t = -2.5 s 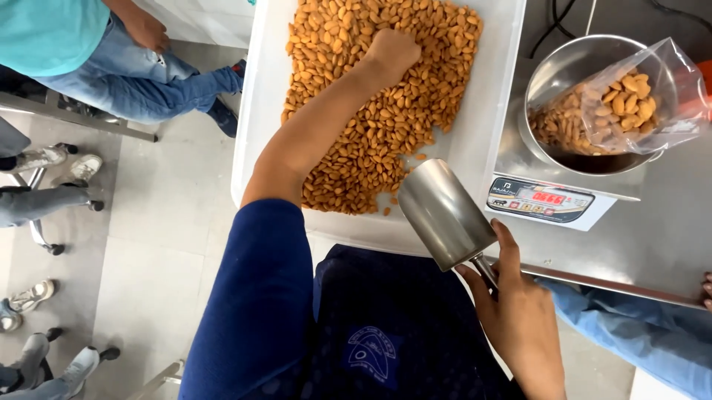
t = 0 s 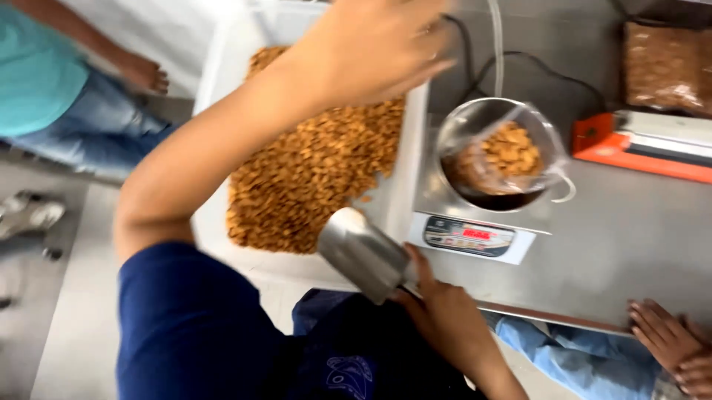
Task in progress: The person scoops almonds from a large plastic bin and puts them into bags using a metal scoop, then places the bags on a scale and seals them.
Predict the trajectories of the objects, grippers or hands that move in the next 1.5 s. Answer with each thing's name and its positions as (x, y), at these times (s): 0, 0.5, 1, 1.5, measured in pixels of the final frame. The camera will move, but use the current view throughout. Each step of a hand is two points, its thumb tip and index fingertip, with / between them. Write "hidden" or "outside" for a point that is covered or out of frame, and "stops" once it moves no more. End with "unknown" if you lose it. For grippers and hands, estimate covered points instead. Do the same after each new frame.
metal scoop: (365, 256) (383, 261) (361, 160) (363, 127)
large translucent plastic bin of almonds: (311, 150) (334, 149) (347, 157) (342, 160)
left hand: (440, 65)/(412, 47) (238, 243)/(230, 237) (241, 255)/(239, 252) (242, 272)/(237, 272)
right hand: (396, 294)/(413, 238) (414, 305)/(436, 245) (366, 193)/(408, 154) (365, 154)/(401, 127)

